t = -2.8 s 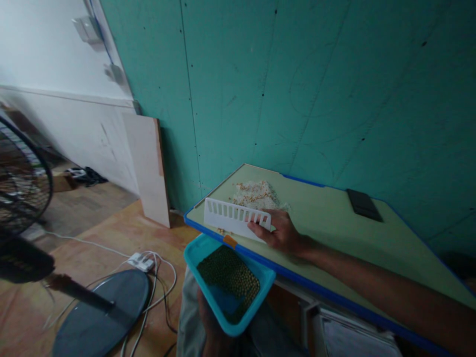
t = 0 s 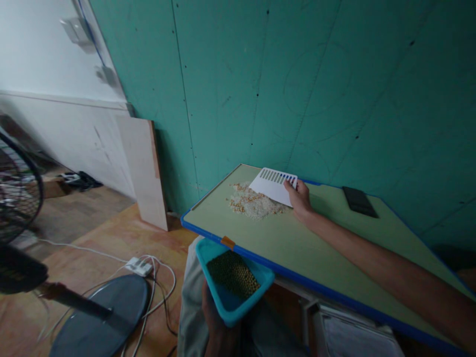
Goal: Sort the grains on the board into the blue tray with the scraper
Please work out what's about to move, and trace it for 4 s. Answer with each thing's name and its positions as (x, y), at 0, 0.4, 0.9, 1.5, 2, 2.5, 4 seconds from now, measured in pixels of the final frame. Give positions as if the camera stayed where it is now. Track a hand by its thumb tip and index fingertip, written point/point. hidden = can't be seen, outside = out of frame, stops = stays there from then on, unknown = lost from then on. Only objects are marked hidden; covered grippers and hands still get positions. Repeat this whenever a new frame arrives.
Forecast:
white slotted plastic scraper: (273, 186) (271, 188) (270, 188) (266, 191) (265, 191) (264, 192) (263, 199)
left hand: (213, 282)/(206, 272) (209, 278)/(216, 269) (210, 277)/(215, 270) (211, 273)/(218, 264) (214, 275)/(219, 265) (214, 275)/(216, 264) (222, 281)/(215, 269)
right hand: (284, 179)/(288, 182) (281, 180)/(284, 184) (281, 179)/(286, 184) (276, 183)/(279, 185) (274, 183)/(278, 184) (275, 184)/(278, 184) (273, 189)/(275, 188)

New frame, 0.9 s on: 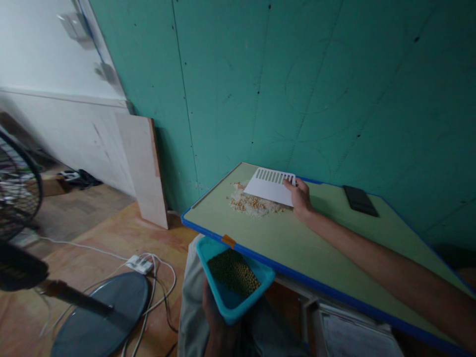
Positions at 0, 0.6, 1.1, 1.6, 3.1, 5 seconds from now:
white slotted plastic scraper: (270, 186) (266, 189) (265, 190) (264, 191) (263, 198) (264, 197)
left hand: (210, 276)/(215, 268) (211, 272)/(218, 263) (214, 273)/(219, 263) (214, 273)/(216, 263) (222, 279)/(215, 267) (213, 274)/(219, 262)
right hand: (282, 177)/(286, 183) (276, 181)/(280, 183) (275, 181)/(279, 182) (275, 182)/(279, 182) (274, 187)/(276, 187) (274, 188)/(277, 188)

